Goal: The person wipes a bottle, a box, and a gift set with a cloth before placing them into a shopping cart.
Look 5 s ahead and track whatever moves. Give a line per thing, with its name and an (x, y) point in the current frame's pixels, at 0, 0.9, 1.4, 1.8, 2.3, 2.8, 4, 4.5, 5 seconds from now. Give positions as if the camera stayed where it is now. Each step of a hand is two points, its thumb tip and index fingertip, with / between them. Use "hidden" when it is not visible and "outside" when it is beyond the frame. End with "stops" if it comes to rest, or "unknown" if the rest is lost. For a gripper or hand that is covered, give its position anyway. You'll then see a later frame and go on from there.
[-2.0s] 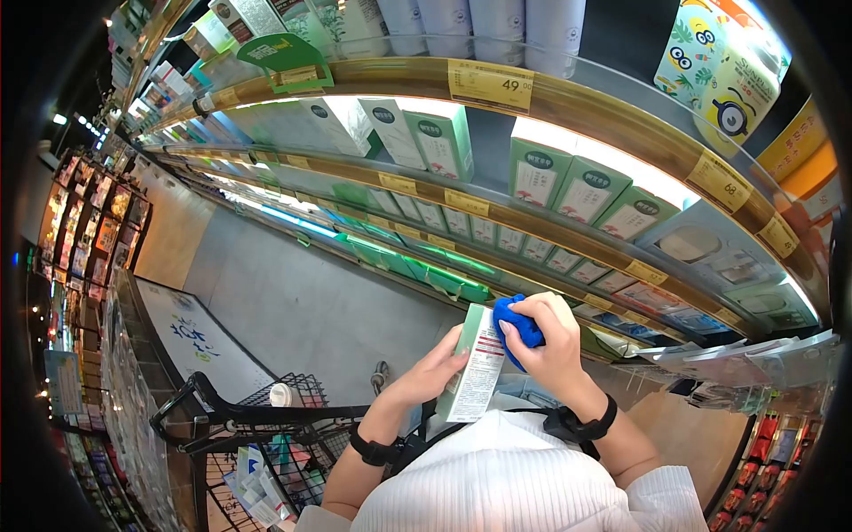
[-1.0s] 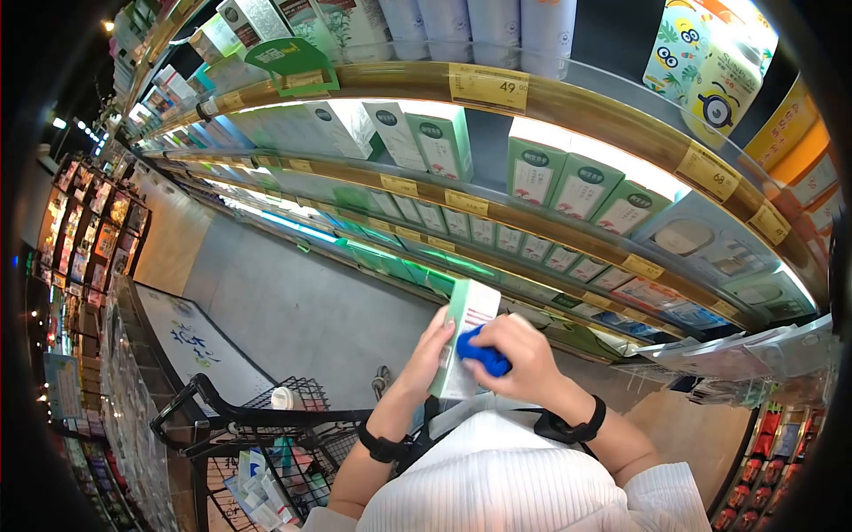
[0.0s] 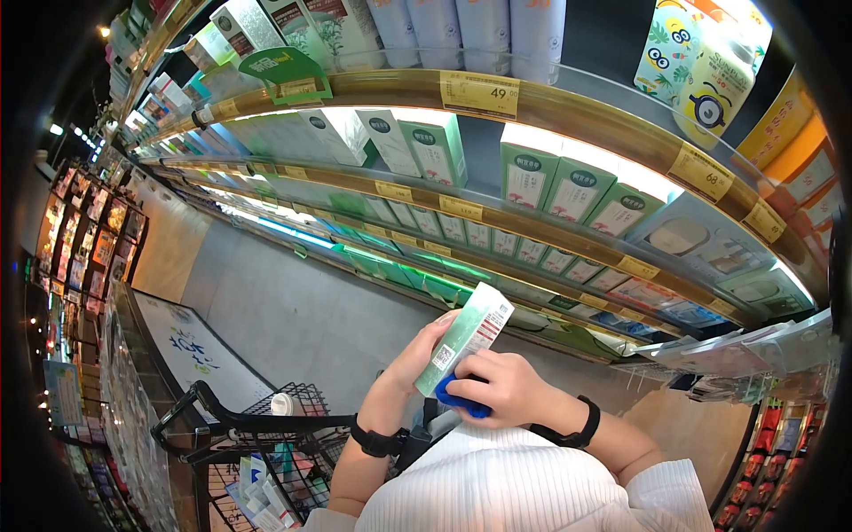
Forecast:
green and white product box: (465, 340) (456, 357) (441, 347) (432, 353) (450, 366) (449, 376) (423, 369) (329, 432) (257, 527)
blue cloth: (462, 396) (519, 334) (456, 366) (449, 371) (485, 330) (468, 340) (434, 409) (368, 440) (279, 522)
left hand: (450, 321)/(478, 312) (435, 349)/(473, 324) (436, 352)/(423, 302) (427, 360)/(419, 324) (463, 377)/(441, 337) (457, 387)/(434, 350) (395, 354)/(404, 349) (319, 429)/(315, 413) outside
right hand: (461, 402)/(456, 388) (506, 333)/(520, 316) (455, 379)/(450, 365) (447, 381)/(443, 366) (480, 332)/(486, 316) (465, 350)/(463, 334) (440, 416)/(425, 409) (337, 434)/(336, 416) (259, 526)/(260, 516)

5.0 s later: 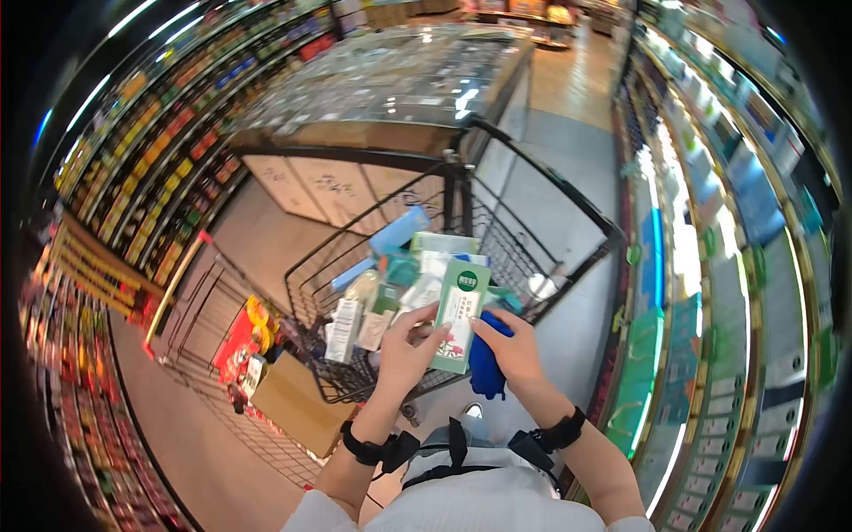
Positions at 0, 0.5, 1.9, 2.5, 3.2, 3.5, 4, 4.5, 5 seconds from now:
green and white product box: (459, 315) (332, 325) hidden hidden hidden hidden hidden hidden hidden
blue cloth: (489, 355) (367, 347) (628, 456) outside hidden hidden hidden hidden hidden
left hand: (446, 331)/(437, 311) (315, 332)/(297, 319) (612, 437)/(620, 429) outside unknown
right hand: (473, 325)/(476, 317) (346, 323)/(351, 315) (644, 437)/(649, 430) outside unknown

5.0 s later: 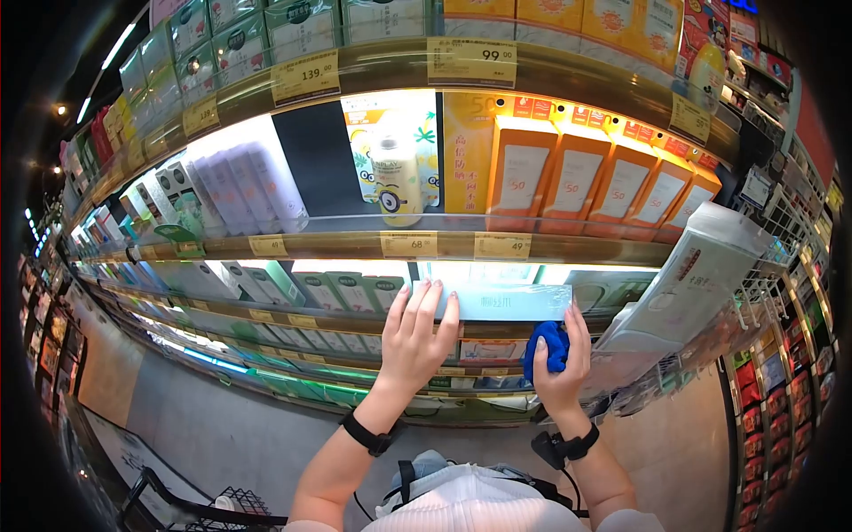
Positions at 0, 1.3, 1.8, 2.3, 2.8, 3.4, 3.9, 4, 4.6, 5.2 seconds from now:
blue cloth: (547, 350) (478, 404) (471, 436) (476, 411) (475, 400) (492, 427) (497, 420) (493, 415) (496, 423) (490, 430)
light blue gift set box: (493, 310) (435, 457) (440, 459) (425, 440) (420, 422) (412, 436) (424, 422) (422, 419) (418, 431) (414, 433)
left hand: (451, 318)/(451, 290) (397, 428)/(399, 413) (395, 424)/(399, 419) (376, 426)/(371, 409) (378, 427)/(365, 403) (362, 428)/(347, 407) (375, 464)/(365, 409) (387, 461)/(370, 413) (375, 495)/(360, 445) (374, 493)/(361, 441)
right hand: (543, 341)/(567, 310) (472, 406)/(483, 385) (480, 448)/(470, 431) (476, 428)/(470, 410) (470, 418)/(469, 396) (469, 432)/(473, 393) (475, 408)/(475, 393) (476, 403)/(481, 379) (467, 422)/(494, 403) (467, 428)/(483, 411)

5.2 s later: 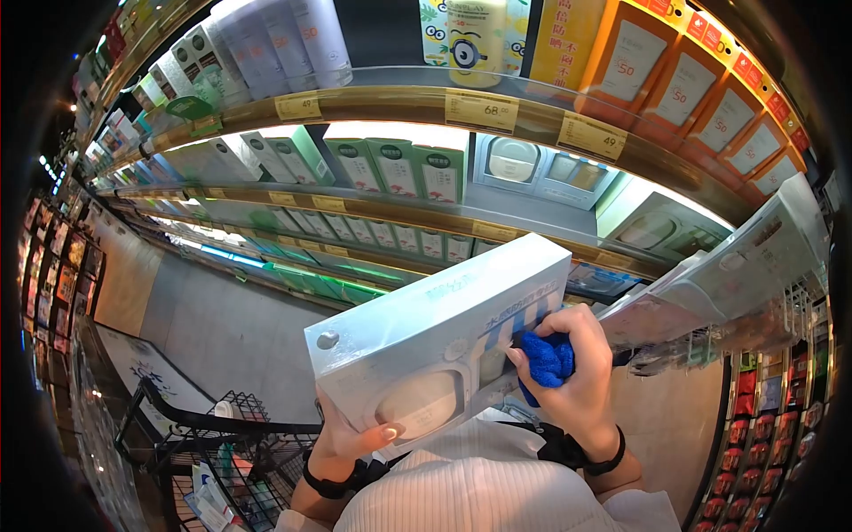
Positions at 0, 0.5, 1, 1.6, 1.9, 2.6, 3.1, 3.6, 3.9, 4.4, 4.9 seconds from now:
blue cloth: (545, 360) (528, 366) (536, 372) (541, 363) (540, 362) (524, 351) (533, 348) (531, 339) (524, 338) (527, 341) (543, 351)
light blue gift set box: (443, 348) (436, 351) (440, 352) (449, 348) (450, 347) (439, 342) (444, 336) (442, 326) (435, 327) (434, 329) (432, 337)
left hand: (389, 422)/(381, 352) (388, 427)/(382, 362) (386, 434)/(375, 358) (399, 423)/(393, 351) (398, 416)/(396, 347) (397, 411)/(384, 340) (396, 409)/(392, 342) (394, 402)/(391, 336) (387, 399)/(382, 334) (383, 410)/(375, 341) (372, 429)/(369, 362)
right hand: (516, 352)/(543, 335) (507, 353)/(521, 341) (512, 358)/(529, 347) (521, 349)/(537, 337) (518, 351)/(534, 336) (505, 340)/(519, 325) (514, 336)/(529, 321) (511, 328)/(526, 313) (502, 327)/(516, 311) (504, 329)/(520, 313) (510, 340)/(531, 320)

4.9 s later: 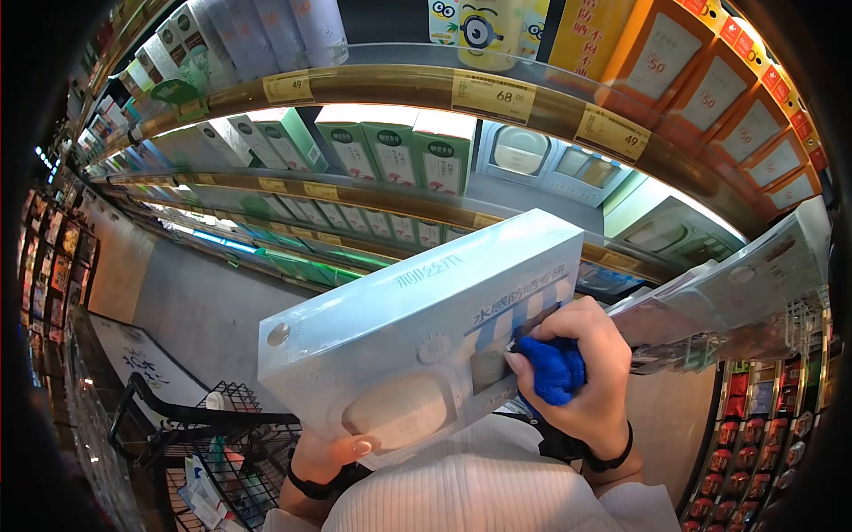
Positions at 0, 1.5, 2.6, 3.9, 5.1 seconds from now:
blue cloth: (551, 368) (533, 358) (545, 348) (529, 357) (561, 413)
left hand: (365, 442)/(362, 367) (373, 428)/(365, 350) (385, 418)/(378, 338) (377, 428)/(366, 349) (358, 428)/(369, 362)
right hand: (516, 355)/(541, 336) (506, 340)/(527, 328) (518, 336)/(540, 320) (506, 346)/(524, 327) (538, 396)/(520, 361)

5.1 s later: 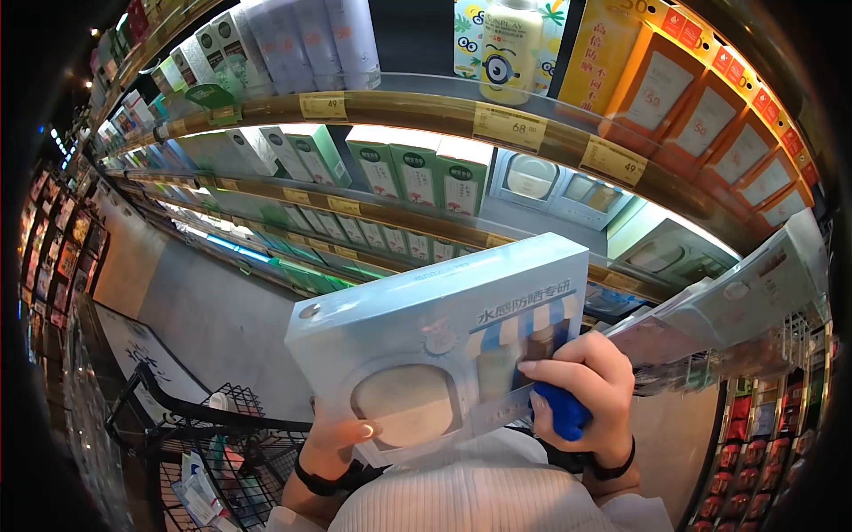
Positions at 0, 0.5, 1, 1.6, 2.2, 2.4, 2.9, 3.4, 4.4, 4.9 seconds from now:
blue cloth: (563, 408) (570, 420) (566, 416) (558, 364) (546, 357) (539, 358) (546, 336) (527, 354) (546, 347) (535, 368)
light blue gift set box: (443, 354) (445, 354) (444, 352) (446, 341) (441, 339) (436, 341) (449, 327) (449, 329) (451, 324) (455, 349)
left hand: (372, 423)/(385, 364) (359, 441)/(375, 375) (364, 439)/(380, 373) (381, 431)/(386, 358) (384, 426)/(381, 349) (382, 426)/(375, 349) (400, 407)/(391, 343) (399, 411)/(387, 346) (408, 415)/(395, 357) (403, 423)/(399, 372)
right hand: (542, 395)/(528, 357) (552, 406)/(539, 368) (544, 405)/(535, 369) (531, 344)/(555, 335) (519, 341)/(543, 329) (513, 343)/(534, 331) (528, 329)/(550, 307) (517, 356)/(523, 330) (528, 354)/(539, 329) (529, 364)/(535, 344)

